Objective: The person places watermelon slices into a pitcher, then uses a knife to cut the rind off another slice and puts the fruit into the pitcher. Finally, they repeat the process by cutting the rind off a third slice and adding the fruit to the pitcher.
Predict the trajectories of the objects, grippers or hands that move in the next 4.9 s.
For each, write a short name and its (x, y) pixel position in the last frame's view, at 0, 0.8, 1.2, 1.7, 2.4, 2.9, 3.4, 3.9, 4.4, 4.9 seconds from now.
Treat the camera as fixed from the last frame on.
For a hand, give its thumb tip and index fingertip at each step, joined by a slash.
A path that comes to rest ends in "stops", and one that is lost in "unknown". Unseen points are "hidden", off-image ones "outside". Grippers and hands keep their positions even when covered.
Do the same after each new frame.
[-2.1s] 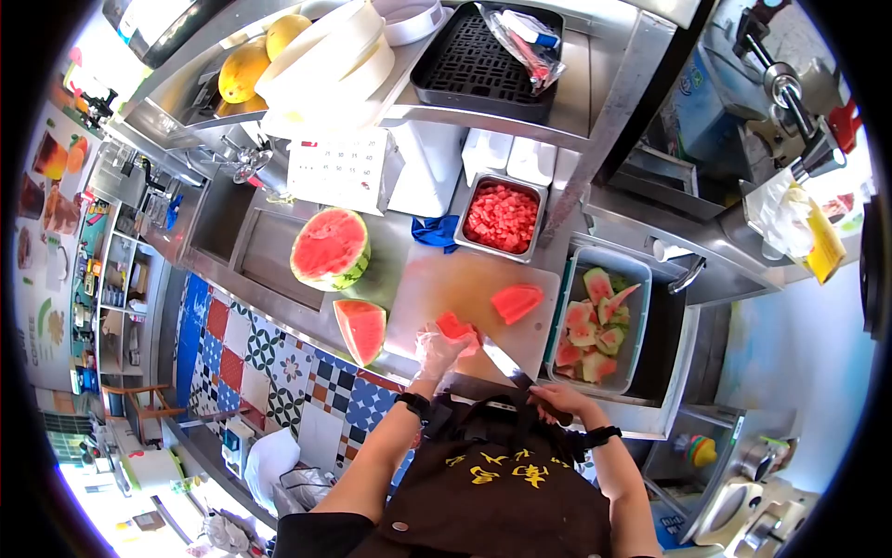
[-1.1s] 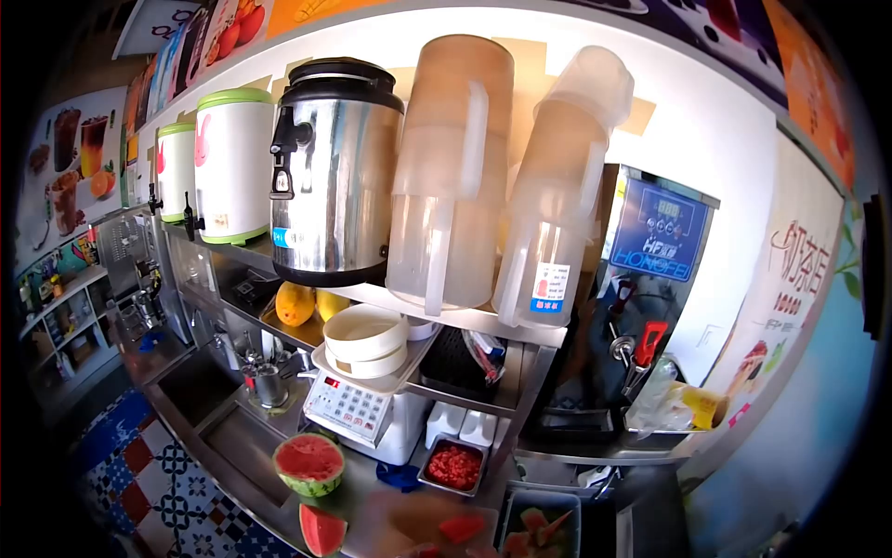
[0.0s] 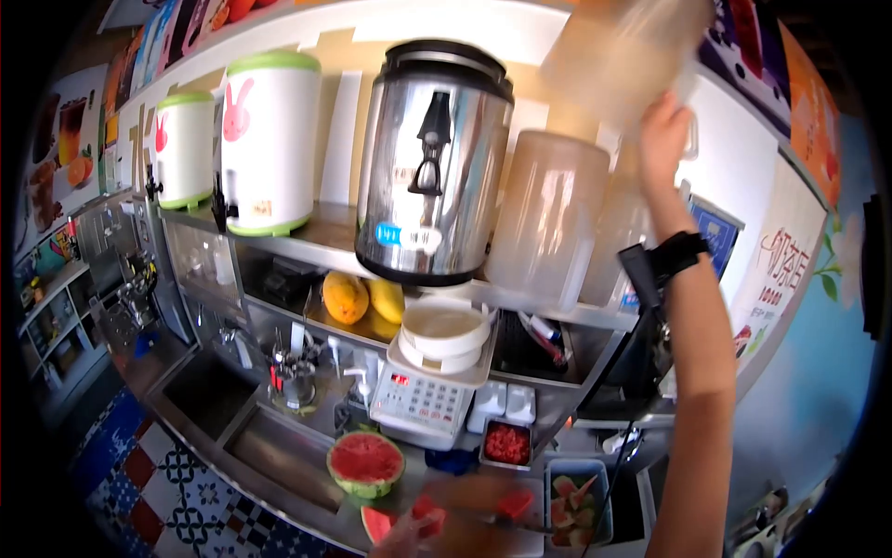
translucent plastic pitcher: (624, 53) (551, 519) (495, 519) (503, 525) (509, 517) (422, 510) (404, 516) stops
kitchen knife with black handle: (527, 527) (527, 527) (527, 527) (527, 527) (527, 527) (527, 527) (527, 527) (527, 527) (545, 510) (576, 500)
peeled watermelon slice: (426, 515) (420, 486) (464, 495) (481, 528) (492, 532) (420, 514) (400, 514) (400, 514) (400, 514) hidden
watermelon wedge with rind: (376, 525) (376, 525) (376, 525) (376, 525) (390, 527) (354, 528) (329, 520) (387, 516) hidden hidden
left hand: (435, 514)/(434, 503) (434, 479)/(429, 468) (479, 488)/(477, 479) (469, 519)/(464, 508) (403, 521)/(364, 504) (362, 519)/(335, 505) (344, 518)/(325, 501) (382, 516)/(363, 507) (511, 484)/(508, 471) (469, 522)/(461, 510)
right hand: (667, 91)/(658, 104) (562, 547)/(572, 545) outside outside outside outside outside (527, 522)/(527, 515) (545, 539)/(545, 527) (577, 535)/(578, 536)

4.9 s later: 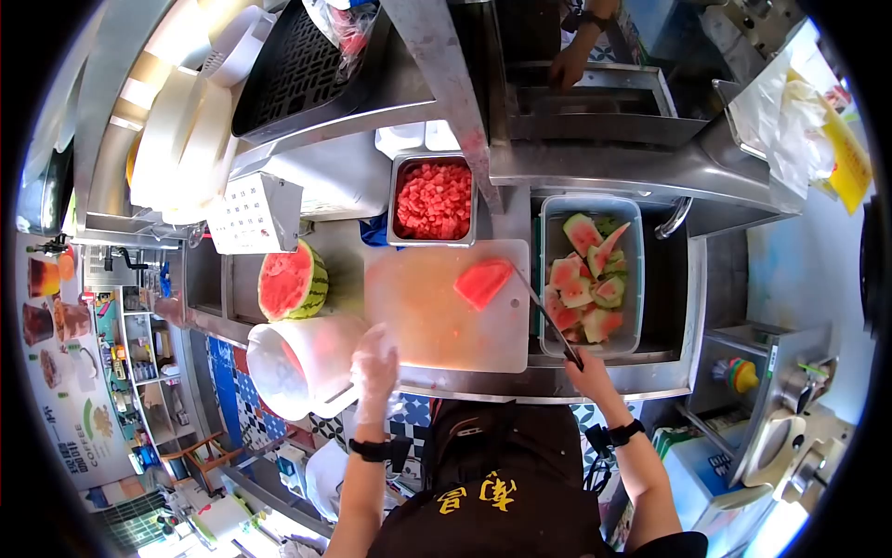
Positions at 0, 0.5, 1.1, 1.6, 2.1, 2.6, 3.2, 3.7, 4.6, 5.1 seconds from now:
kitchen knife with black handle: (549, 319) (543, 324) (545, 346) (548, 343) (588, 333) (636, 338) (623, 359) (599, 354) (610, 343) (619, 333)
peeled watermelon slice: (482, 282) (491, 279) (485, 284) (483, 286) (505, 293) (567, 289) (573, 282) (582, 293) (581, 310) (594, 303)
left hand: (396, 345)/(383, 329) (492, 304)/(470, 260) (483, 299)/(468, 280) (487, 291)/(486, 282) (513, 309)/(506, 285) (577, 299)/(579, 279) (572, 275)/(599, 265) (575, 250)/(618, 251) (590, 285)/(597, 264) (615, 294)/(616, 261)
right hand: (566, 361)/(572, 358) (555, 366)/(567, 373) (558, 382)/(571, 384) (566, 385)/(578, 384) (630, 394)/(645, 381) (647, 405)/(652, 402) (641, 408)/(647, 406) (635, 418)/(648, 408) (642, 413)/(658, 402) (637, 414)/(638, 413)

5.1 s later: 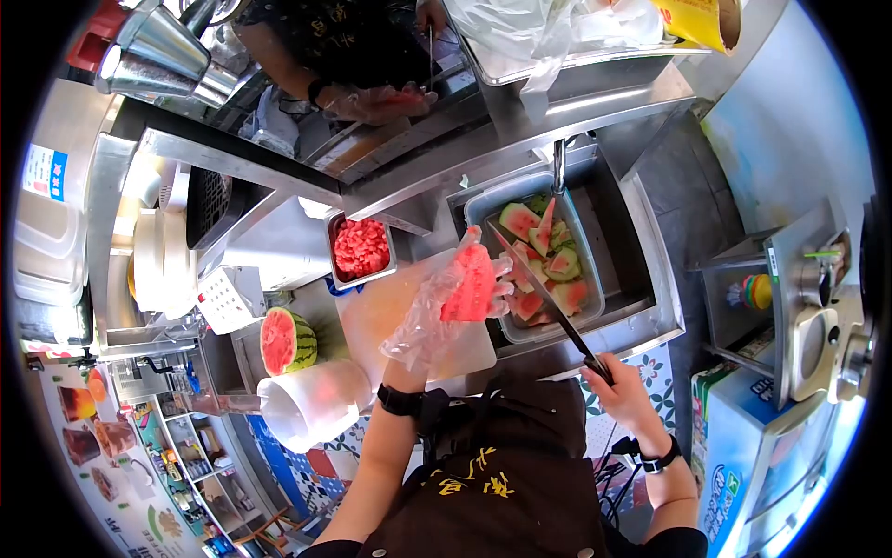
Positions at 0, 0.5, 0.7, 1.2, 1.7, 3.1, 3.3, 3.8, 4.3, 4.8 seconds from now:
kitchen knife with black handle: (549, 301) (578, 299) (554, 324) (550, 322) (573, 324) (533, 316) (554, 309) (535, 326) stops
peeled watermelon slice: (470, 283) (479, 287) (472, 280) (466, 281) (467, 279) (462, 280) (458, 277) (437, 267) (437, 267) (430, 265)
left hand: (456, 270)/(478, 240) (473, 278)/(495, 247) (460, 263)/(493, 252) (435, 261)/(470, 245) (443, 259)/(481, 244) (432, 260)/(472, 237) (421, 256)/(465, 232) (402, 250)/(432, 218) (401, 250)/(430, 217) (392, 252)/(422, 216)
right hand: (584, 374)/(590, 372) (602, 367)/(611, 361) (599, 378)/(609, 364) (599, 377)/(614, 354) (588, 374)/(600, 360) (585, 372)/(597, 350) (584, 374)/(596, 353) (591, 380)/(604, 352) (599, 379)/(608, 348) (585, 377)/(597, 353)

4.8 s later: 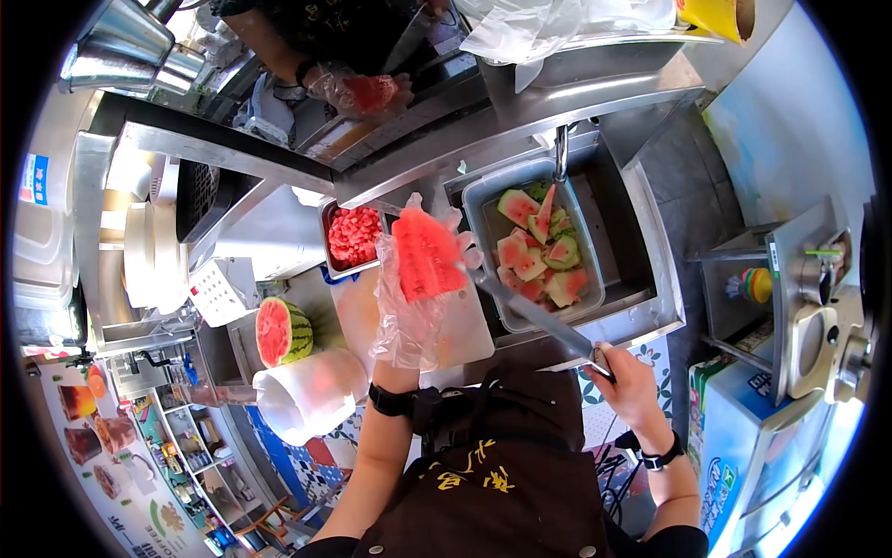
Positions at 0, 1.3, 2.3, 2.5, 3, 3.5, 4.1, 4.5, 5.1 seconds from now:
kitchen knife with black handle: (539, 318) (522, 322) (525, 319) (521, 316) (520, 316) (550, 327) (558, 304) (595, 311) (548, 296)
peeled watermelon slice: (426, 255) (437, 256) (444, 260) (447, 260) (439, 258) (447, 261) (448, 269) (354, 319) (299, 404)
left hand: (385, 243)/(418, 204) (399, 244)/(427, 202) (426, 279)/(433, 253) (424, 286)/(434, 260) (416, 277)/(441, 256) (404, 246)/(449, 223) (411, 257)/(459, 237) (319, 317)/(349, 282) (303, 401)/(300, 399)
right hand: (585, 372)/(599, 347) (582, 375)/(594, 346) (590, 371)/(600, 338) (584, 371)/(596, 339) (580, 370)/(593, 341) (573, 378)/(581, 353) (580, 363)/(585, 356) (607, 346)/(619, 346) (578, 337)/(591, 333)

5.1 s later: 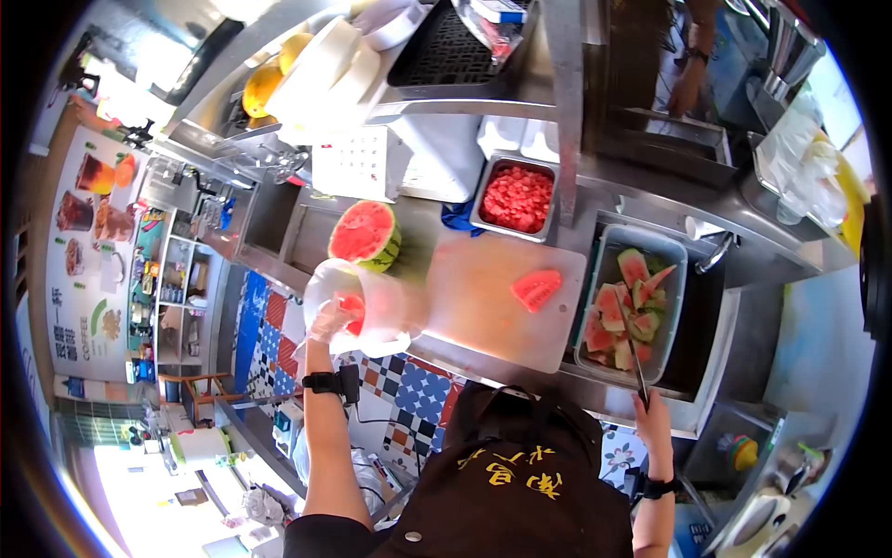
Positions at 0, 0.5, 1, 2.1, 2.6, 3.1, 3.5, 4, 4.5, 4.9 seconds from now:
kitchen knife with black handle: (633, 352) (603, 349) (579, 337) (625, 342) (619, 340) (625, 341) (629, 349) (646, 345) (660, 342) (642, 354)
thick peeled watermelon slice: (537, 289) (537, 289) (539, 292) (567, 265) (569, 269) (580, 265) (589, 268) (602, 268) (614, 273) (593, 286)
left hand: (357, 313)/(353, 308) (491, 295)/(482, 273) (537, 302)/(526, 284) (576, 266)/(584, 256) (587, 271)/(594, 251) (595, 266)/(602, 248) (605, 274)/(609, 257) (624, 274)/(622, 245) (646, 283)/(636, 245) (606, 288)/(610, 265)
right hand: (636, 397)/(645, 400) (613, 394)/(619, 402) (594, 368)/(601, 380) (634, 410)/(655, 397) (631, 409)/(650, 396) (634, 418)/(654, 405) (636, 421)/(654, 407) (644, 423)/(637, 417) (652, 419)/(639, 424) (653, 426)/(647, 428)

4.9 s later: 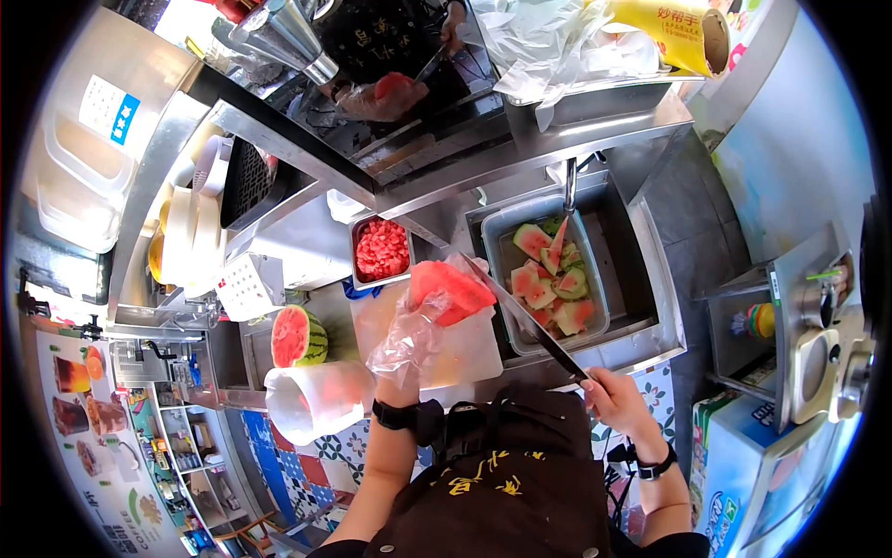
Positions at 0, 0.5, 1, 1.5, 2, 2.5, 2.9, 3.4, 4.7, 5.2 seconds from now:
kitchen knife with black handle: (531, 324) (532, 336) (542, 316) (551, 331) (535, 335) (537, 328) (535, 340) (529, 339) (551, 344) (548, 336)
thick peeled watermelon slice: (450, 292) (441, 272) (432, 278) (433, 278) (425, 275) (430, 276) (431, 275) (427, 271) stops
left hand: (438, 293)/(441, 269) (436, 271)/(438, 244) (424, 283)/(425, 265) (423, 282)/(420, 257) (417, 280)/(417, 258) (412, 278)/(416, 258) (405, 277)/(422, 255) (401, 293)/(413, 271) (395, 333)/(410, 310) (398, 317)/(414, 293)
right hand: (582, 382)/(582, 386) (580, 389)/(596, 373) (580, 387)/(595, 370) (581, 387)/(593, 373) (582, 389)/(598, 371) (582, 386)/(596, 375) (579, 392)/(591, 377) (577, 396)/(594, 371) (578, 392)/(587, 380) (587, 392)/(599, 377)

